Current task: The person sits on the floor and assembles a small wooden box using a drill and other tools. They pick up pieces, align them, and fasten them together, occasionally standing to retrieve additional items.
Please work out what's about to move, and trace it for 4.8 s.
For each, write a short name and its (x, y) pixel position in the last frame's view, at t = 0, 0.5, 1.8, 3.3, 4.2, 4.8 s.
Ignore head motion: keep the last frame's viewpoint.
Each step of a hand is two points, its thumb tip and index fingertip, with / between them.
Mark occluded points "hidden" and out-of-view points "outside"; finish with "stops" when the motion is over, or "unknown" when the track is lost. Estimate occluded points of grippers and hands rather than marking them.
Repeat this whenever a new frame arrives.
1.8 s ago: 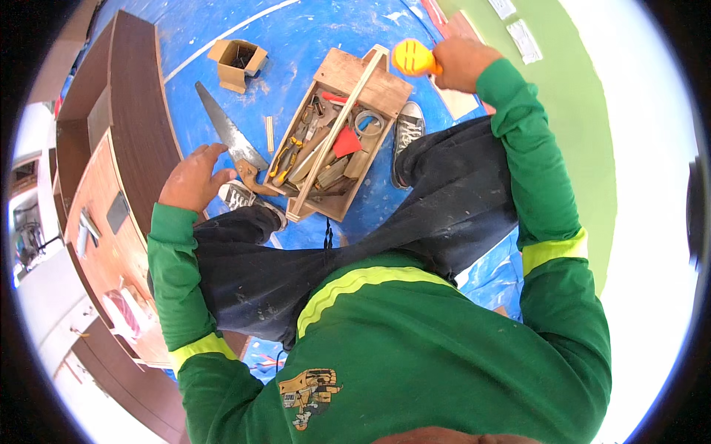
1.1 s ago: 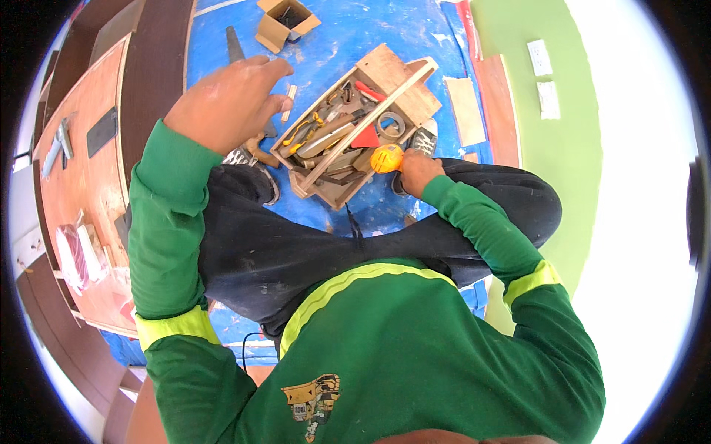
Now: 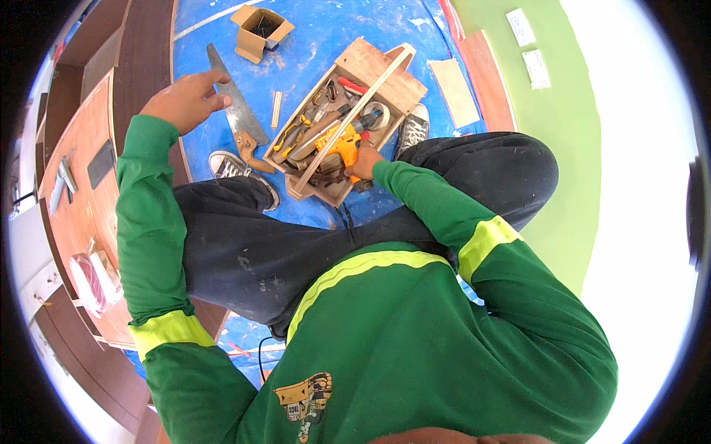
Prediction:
yellow cordless drill: (340, 142) (342, 151) (321, 124) stops
hand saw with wooden handle: (239, 113) (239, 113) (227, 114) (379, 131) (391, 104) (393, 136)
left hand: (224, 97)/(222, 79) (222, 100)/(221, 82) (245, 137)/(238, 137) (344, 160)/(331, 140) (375, 134)/(384, 110) (283, 163)/(276, 156)
right hand: (346, 173)/(362, 149) (356, 169)/(360, 144) (447, 55)/(451, 37) (505, 54)/(517, 33) (498, 73)/(511, 55) (493, 77)/(500, 56)

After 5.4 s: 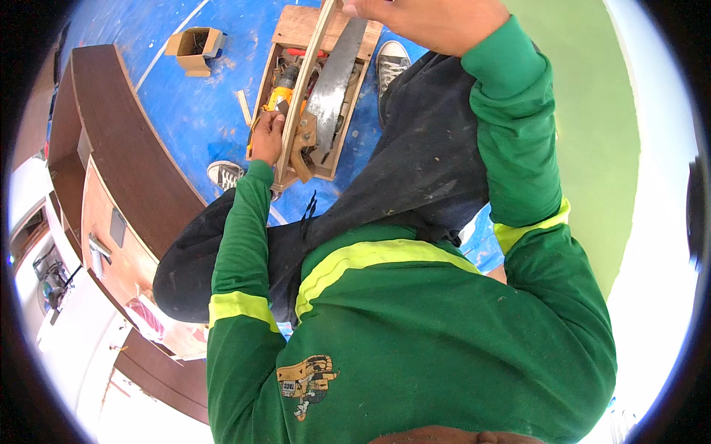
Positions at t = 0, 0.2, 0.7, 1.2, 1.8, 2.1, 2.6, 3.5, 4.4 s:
left hand: (279, 116)/(278, 117) (284, 109)/(282, 109) (240, 104)/(240, 99) (154, 118)/(157, 113) (175, 95)/(175, 78) (240, 140)/(234, 109) (281, 191)/(273, 176) (310, 198)/(308, 177) (309, 200)/(307, 174)
right hand: outside outside (266, 32)/(272, 12) (296, 170)/(259, 153) (440, 373)/(387, 342) (235, 25)/outside (316, 49)/(311, 31) (326, 159)/(319, 143) (327, 156)/(315, 137)

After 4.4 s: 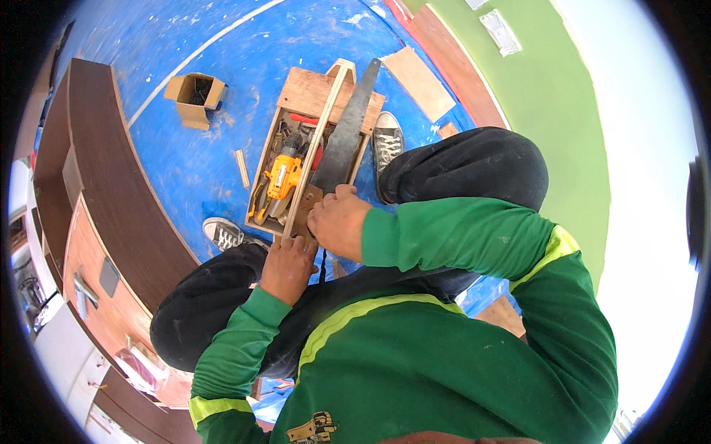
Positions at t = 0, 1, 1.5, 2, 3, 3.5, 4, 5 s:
small open cardboard box of screws: (196, 98) (196, 98) (196, 98) (196, 98) (196, 98) (101, 188) (234, 428) (228, 378)
left hand: (314, 272)/(312, 247) (315, 257)/(314, 251) (315, 257)/(315, 251) (317, 259)/(315, 251) (202, 112)/(207, 110) (108, 213)/(113, 207) (255, 431)/(248, 424) (247, 387)/(245, 380)
right hand: (337, 235)/(324, 215) (339, 226)/(328, 212) (339, 224)/(326, 211) (339, 224)/(329, 212) (267, 205)/(257, 183) (297, 261)/(299, 257) (472, 122)/(468, 127) (336, 8)/(334, 33)

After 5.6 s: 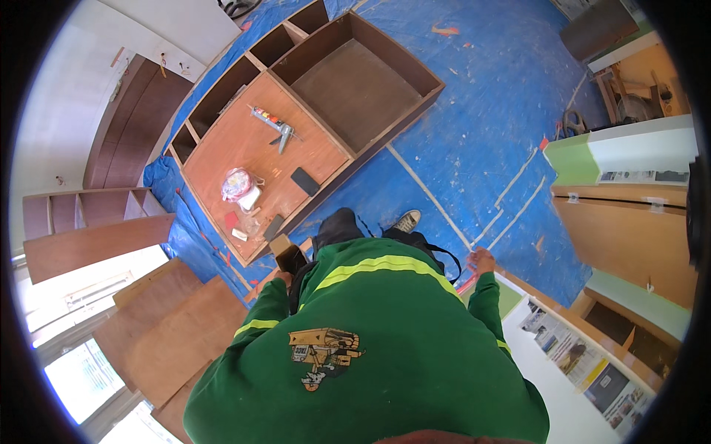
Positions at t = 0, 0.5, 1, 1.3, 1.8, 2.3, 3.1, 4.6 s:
small open cardboard box of screws: (289, 256) (332, 215) (394, 132) (420, 66) (442, 65) (450, 23) outside outside
left hand: (294, 277)/(294, 277) (339, 242)/(336, 238) (387, 149)/(382, 146) (400, 81)/(394, 74) (431, 93)/(425, 95) (467, 81)/(461, 82) outside outside
right hand: (476, 249)/(474, 247) (453, 233)/(452, 236) (509, 201)/(508, 204) (510, 165)/(508, 163) (524, 157)/(525, 161) (548, 93)/(546, 96) (537, 42)/(535, 47) outside

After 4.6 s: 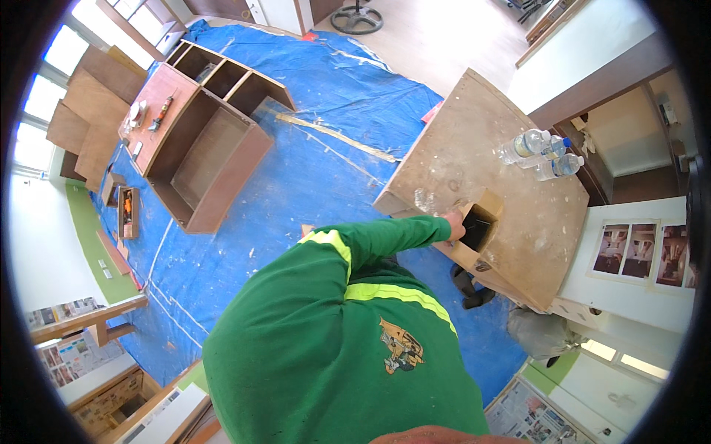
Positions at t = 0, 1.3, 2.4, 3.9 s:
small open cardboard box of screws: (475, 229) (489, 232) (566, 172) hidden
left hand: (461, 230)/(456, 224) (472, 195)/(473, 185) (503, 205)/(505, 186) (511, 201)/(510, 183)
right hand: (424, 315)/(425, 314) (493, 253)/(492, 252) (582, 210)/(579, 208) (678, 166)/(667, 147)

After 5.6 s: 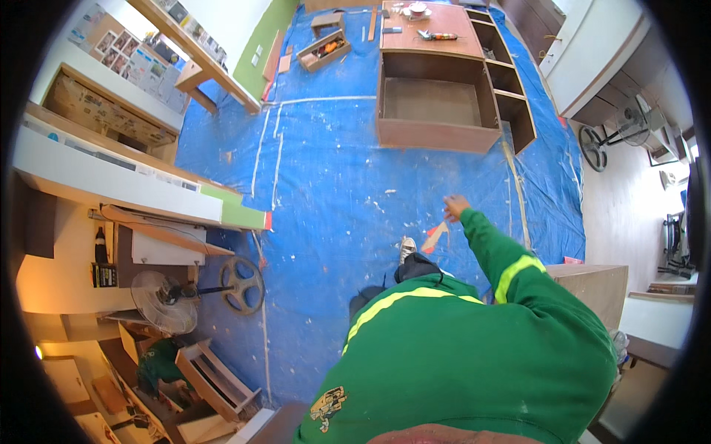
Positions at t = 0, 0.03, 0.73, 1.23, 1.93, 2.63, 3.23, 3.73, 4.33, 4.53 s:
left hand: (340, 329)/(341, 330) (337, 324)/(338, 325) (342, 238)/(345, 241) (305, 211)/(306, 213) (303, 237)/(304, 243) (299, 132)/(298, 137) (285, 101)/(286, 105) (287, 110)/(288, 114) (307, 81)/(306, 86) (309, 68)/(309, 73)
right hand: (444, 200)/(445, 202) (440, 198)/(442, 200) (447, 226)/(450, 232) (405, 194)/(411, 195) (361, 161)/(367, 164) (387, 120)/(389, 124) (361, 79)/(362, 84) (363, 68)/(367, 74) (387, 32)/(387, 35) (385, 26)/(386, 29)

